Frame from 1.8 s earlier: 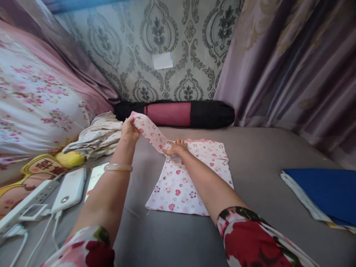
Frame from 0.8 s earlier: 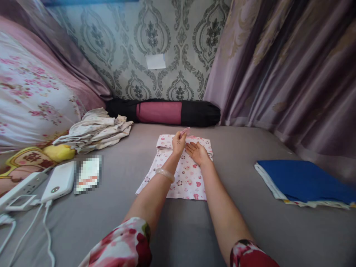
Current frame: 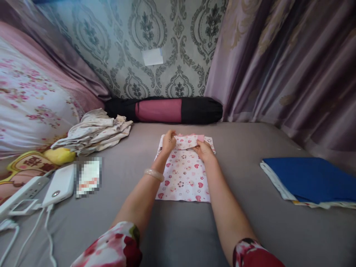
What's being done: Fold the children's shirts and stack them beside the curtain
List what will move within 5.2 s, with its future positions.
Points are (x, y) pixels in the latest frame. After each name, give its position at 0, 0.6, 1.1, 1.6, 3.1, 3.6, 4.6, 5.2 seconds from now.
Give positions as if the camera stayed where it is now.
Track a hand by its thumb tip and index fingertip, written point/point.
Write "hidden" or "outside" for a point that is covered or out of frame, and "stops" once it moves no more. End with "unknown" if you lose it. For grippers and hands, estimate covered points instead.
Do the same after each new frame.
left hand: (172, 136)/(176, 132) (167, 142)/(169, 139) (173, 141)/(175, 136) (185, 145)/(185, 140) (160, 150)/(155, 148) (155, 162)/(152, 159) (150, 190)/(151, 189) (151, 177)/(151, 175)
right hand: (196, 141)/(197, 137) (200, 142)/(202, 138) (202, 141)/(203, 135) (187, 146)/(187, 141) (193, 165)/(195, 155) (212, 174)/(214, 162) (223, 206)/(213, 202) (223, 203)/(212, 194)

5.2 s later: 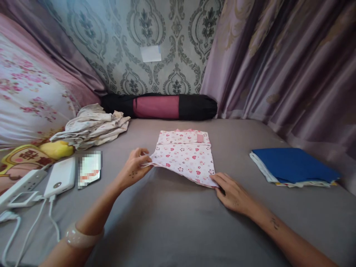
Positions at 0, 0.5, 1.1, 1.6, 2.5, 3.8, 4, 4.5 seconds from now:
pink patterned children's shirt: (184, 156) (182, 148) (183, 143) stops
left hand: (155, 165)/(153, 164) (154, 145)/(154, 147) (158, 132)/(159, 135) (160, 128)/(159, 131) (164, 130)/(159, 131) (179, 139)/(174, 133) (180, 139)/(174, 133) (176, 139)/(172, 132)
right hand: (218, 187)/(209, 179) (217, 162)/(212, 160) (208, 133)/(207, 135) (204, 128)/(206, 130) (206, 128)/(207, 130) (183, 138)/(185, 133) (183, 138)/(185, 133) (190, 137)/(193, 132)

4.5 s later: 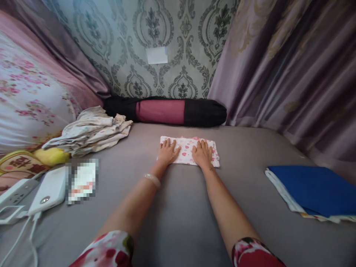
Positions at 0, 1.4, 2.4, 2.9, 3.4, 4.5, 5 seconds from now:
left hand: (179, 148)/(175, 141) (171, 148)/(170, 143) (168, 146)/(168, 142) (161, 141)/(162, 138) (156, 141)/(160, 139) (152, 139)/(157, 138) (158, 141)/(162, 138)
right hand: (195, 147)/(198, 142) (196, 147)/(198, 141) (182, 146)/(185, 140) unknown

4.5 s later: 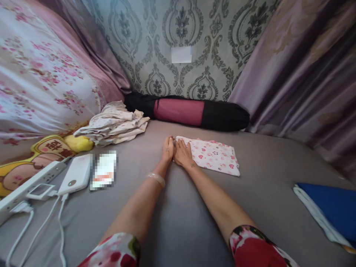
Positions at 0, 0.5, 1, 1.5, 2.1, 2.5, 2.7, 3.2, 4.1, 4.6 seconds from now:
left hand: (170, 138)/(174, 137) (175, 140)/(179, 137) (184, 148)/(187, 143) (190, 153)/(189, 144) (190, 153)/(188, 144) (190, 153)/(189, 145) (190, 153)/(188, 145) (190, 152)/(189, 144) (187, 143)/(188, 142) (187, 145)/(188, 142)
right hand: (174, 147)/(176, 140) (182, 145)/(184, 139) (187, 147)/(188, 141) (196, 148)/(197, 142) (207, 151)/(209, 144) (216, 151)/(219, 145) (218, 153)/(221, 146) (223, 152)/(228, 148) (223, 151)/(224, 149) (224, 150)/(225, 144)

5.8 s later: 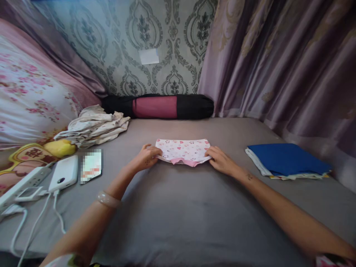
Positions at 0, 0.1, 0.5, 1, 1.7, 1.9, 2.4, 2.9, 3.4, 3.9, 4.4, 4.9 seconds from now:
left hand: (156, 158)/(162, 157) (154, 161)/(163, 160) (159, 157)/(163, 159) (182, 149)/(181, 143) (181, 149)/(182, 143) (182, 146)/(182, 144) (182, 148)/(181, 142) (175, 149)/(173, 144) (167, 149)/(166, 144) (161, 148)/(161, 146) (161, 149)/(162, 150) (161, 149)/(162, 150)
right hand: (212, 158)/(205, 159) (212, 163)/(205, 163) (205, 157)/(203, 160) (183, 150)/(182, 143) (184, 150)/(182, 143) (184, 149)/(182, 142) (185, 148)/(184, 142) (190, 150)/(190, 142) (198, 146)/(199, 140) (198, 147)/(200, 142) (197, 146)/(198, 142) (186, 151)/(188, 144)

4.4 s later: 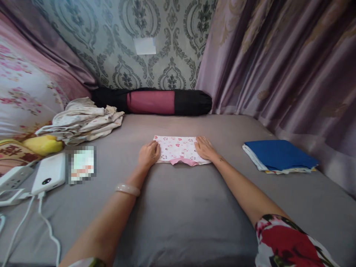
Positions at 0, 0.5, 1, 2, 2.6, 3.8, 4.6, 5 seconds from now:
left hand: (159, 146)/(160, 146) (159, 146)/(160, 147) (157, 145)/(159, 146) (145, 141)/(149, 142) (145, 141)/(149, 142) (151, 142)/(154, 139) (163, 148)/(164, 144) (163, 149)/(163, 145)
right hand: (196, 143)/(197, 138) (186, 147)/(187, 140) (177, 145)/(178, 139) (165, 145)/(168, 139) (156, 145)/(159, 139) (159, 141)/(160, 135) (173, 144)/(174, 138) (175, 146)/(176, 140)

